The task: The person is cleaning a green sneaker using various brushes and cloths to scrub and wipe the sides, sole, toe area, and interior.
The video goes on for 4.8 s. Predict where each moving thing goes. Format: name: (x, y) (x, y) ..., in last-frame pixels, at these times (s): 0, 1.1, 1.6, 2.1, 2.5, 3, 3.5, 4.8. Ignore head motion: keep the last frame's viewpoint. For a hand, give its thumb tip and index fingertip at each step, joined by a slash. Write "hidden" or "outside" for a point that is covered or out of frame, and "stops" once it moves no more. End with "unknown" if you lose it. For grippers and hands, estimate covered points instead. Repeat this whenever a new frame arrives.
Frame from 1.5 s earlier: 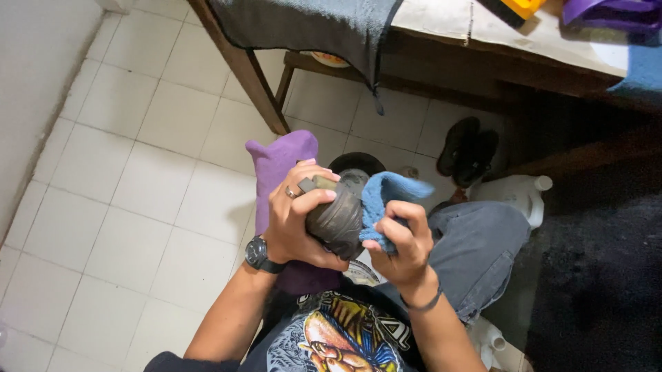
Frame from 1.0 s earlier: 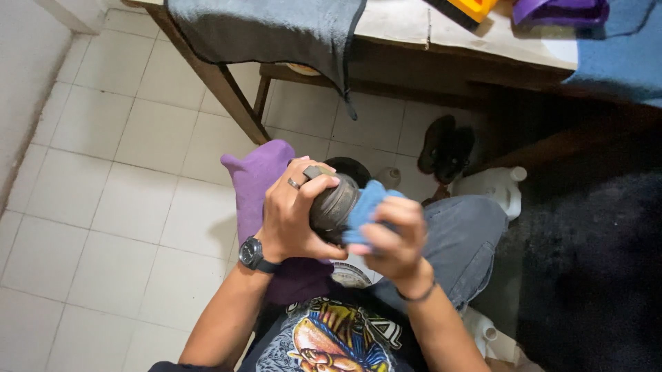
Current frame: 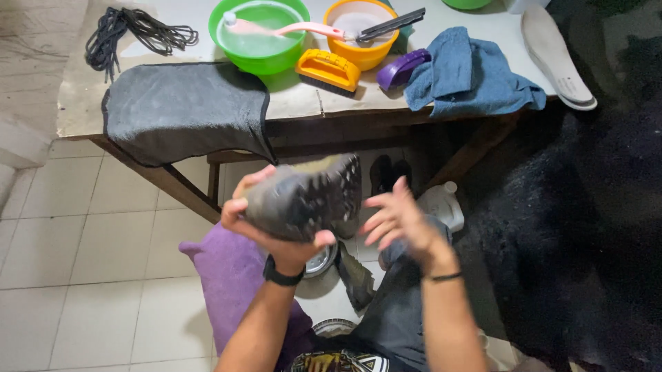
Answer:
olive green sneaker: (305, 198) (276, 200) (281, 193) (254, 230) (246, 246) (249, 258) (250, 250) (245, 274)
small black detail brush: (393, 27) (376, 25) outside (379, 21) (329, 152) (315, 220) (308, 229) (310, 268)
left hand: (343, 237)/(250, 205) (304, 211)/(293, 159) (307, 205)/(293, 157) (285, 231)/(265, 194) (293, 245)/(265, 203) (301, 262)/(282, 220) (304, 255)/(287, 217) (279, 301)/(280, 257)
right hand: (408, 173)/(367, 202) (375, 32)/(379, 21) outside (410, 31)/(403, 25) (368, 147)/(359, 150) (325, 210)/(346, 222) (308, 227)/(334, 236) (314, 246)/(335, 256)

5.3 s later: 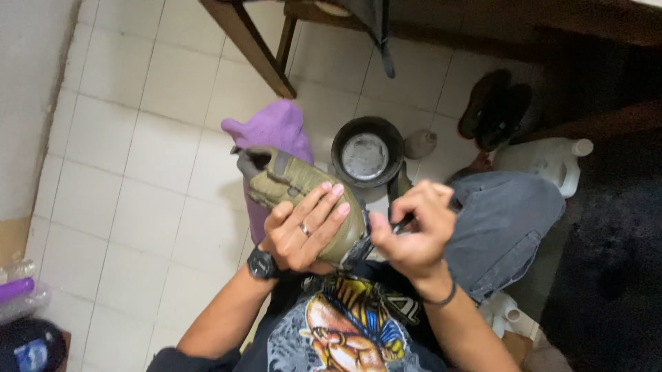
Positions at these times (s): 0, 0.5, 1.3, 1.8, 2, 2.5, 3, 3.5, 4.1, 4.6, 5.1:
olive green sneaker: (305, 205) (312, 195) (326, 176) (328, 172) (328, 168) (298, 149) (278, 145) (282, 145) (294, 151) (326, 155) (329, 164)
small black detail brush: (381, 236) (404, 218) (422, 208) (417, 205) (411, 203) (372, 145) (358, 125) (346, 140) (404, 136) (429, 167) (415, 184)
left hand: (330, 254)/(353, 209) (354, 244)/(365, 192) (387, 210)/(382, 156) (390, 199)/(388, 147) (385, 190)/(385, 138) (347, 169)/(332, 111) (319, 160)/(302, 109) (323, 156)/(305, 105) (363, 171)/(347, 114) (393, 169)/(385, 123) (394, 182)/(390, 133)
right hand: (382, 197)/(404, 213) (396, 197)/(419, 216) (433, 177)/(449, 206) (421, 177)/(438, 202) (426, 164)/(438, 197) (371, 123)/(389, 157) (355, 99)/(372, 128) (356, 103)/(369, 135) (404, 115)/(422, 146) (434, 137)/(449, 166) (437, 143)/(451, 173)

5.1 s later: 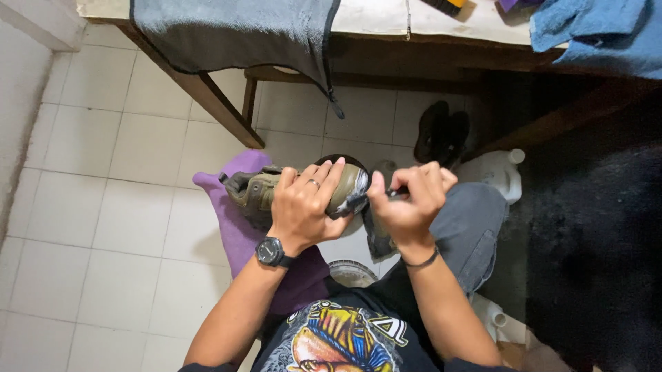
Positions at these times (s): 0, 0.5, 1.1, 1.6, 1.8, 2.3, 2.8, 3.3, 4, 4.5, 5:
olive green sneaker: (296, 192) (297, 204) (285, 236) (268, 214) (256, 209) (248, 188) (268, 169) (285, 169) (295, 170) (301, 167) (301, 168)
small blue cloth: (577, 21) (577, 21) (577, 21) (577, 21) (577, 21) (577, 21) (577, 21) (577, 21) (577, 21) (577, 21) (624, 19)
small black detail brush: (372, 198) (385, 207) (355, 246) (332, 225) (313, 212) (303, 169) (338, 145) (361, 154) (411, 126) outside outside
left hand: (355, 200)/(343, 158) (355, 237)/(341, 191) (323, 287)/(324, 234) (304, 244)/(283, 197) (296, 218)/(263, 179) (279, 200)/(253, 159) (305, 178)/(282, 135) (334, 173)/(316, 129) (347, 181)/(336, 137) (343, 176)/(334, 138) (347, 176)/(336, 130)
right hand: (384, 162)/(399, 184) (370, 190)/(390, 207) (348, 214)/(365, 226) (327, 193)/(344, 212) (308, 174)/(327, 197) (296, 153)/(315, 175) (329, 128)/(343, 151) (361, 126)/(376, 150) (399, 109)/(419, 122) outside (625, 40)/(635, 13)

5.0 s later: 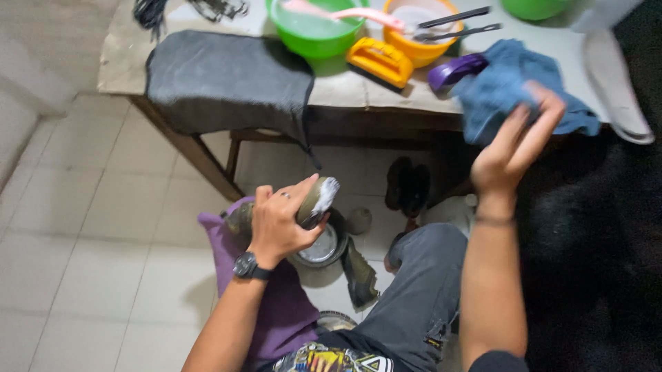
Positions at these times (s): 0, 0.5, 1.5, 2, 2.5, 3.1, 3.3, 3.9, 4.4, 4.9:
olive green sneaker: (288, 210) (276, 224) (281, 232) (298, 233) (342, 242) (342, 259) (340, 254) (368, 212) (323, 205) (303, 251)
small blue cloth: (492, 101) (332, 203) (334, 206) (334, 209) (389, 210) (361, 216) (367, 215) (576, 61) (521, 75) (521, 75)
left hand: (327, 216)/(316, 178) (325, 225)/(313, 194) (329, 250)/(321, 217) (320, 236)/(303, 216) (342, 225)/(333, 225) (350, 226)/(343, 232) (350, 227)/(343, 225) (333, 199)/(347, 182) (280, 184)/(314, 168) (266, 223)/(314, 223)
right hand: (505, 112)/(508, 96) (334, 180)/(321, 177) (317, 193)/(319, 212) (338, 218)/(342, 185) (394, 205)/(381, 202) (352, 220)/(359, 215) (371, 210)/(372, 208) (574, 53)/(612, 37) (349, 270)/(371, 206) (316, 277)/(318, 250)

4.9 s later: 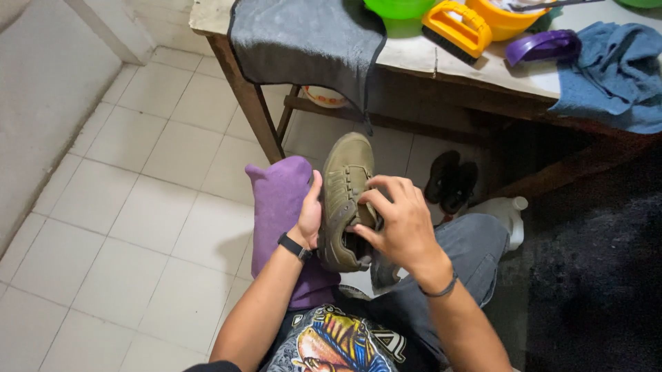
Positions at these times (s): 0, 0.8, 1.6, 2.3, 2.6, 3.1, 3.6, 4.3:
olive green sneaker: (346, 204) (345, 207) (349, 146) (348, 151) (352, 154) (348, 157) (322, 188) (321, 208)
pink long-handled brush: hidden hidden outside outside outside outside (407, 96) (320, 180)
left hand: (317, 172)/(361, 182) (324, 171)/(362, 180) (316, 114)/(359, 114) (318, 122)/(359, 125) (319, 125)/(357, 128) (317, 131)/(356, 136) (296, 161)/(330, 164) (291, 189)/(310, 195)
right hand: (355, 230)/(362, 203) (366, 167)/(372, 168) outside outside outside outside (548, 110)/(513, 138) (298, 225)/(322, 224)

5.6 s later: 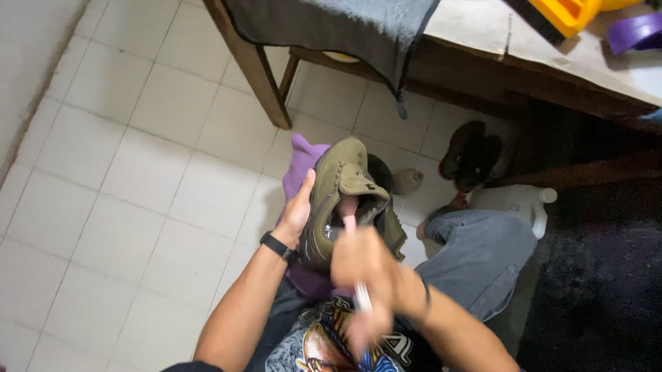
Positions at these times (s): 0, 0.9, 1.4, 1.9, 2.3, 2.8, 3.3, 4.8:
pink long-handled brush: (353, 238) (357, 220) (366, 212) (362, 216) (368, 229) (367, 223) (371, 225) (367, 213)
right hand: (344, 313)/(350, 279) (327, 259)/(354, 255) (327, 250)/(359, 246) (325, 244)/(354, 247) (336, 267)/(363, 258) (339, 268)/(358, 254) (343, 272)/(364, 255) (321, 246)/(355, 239)

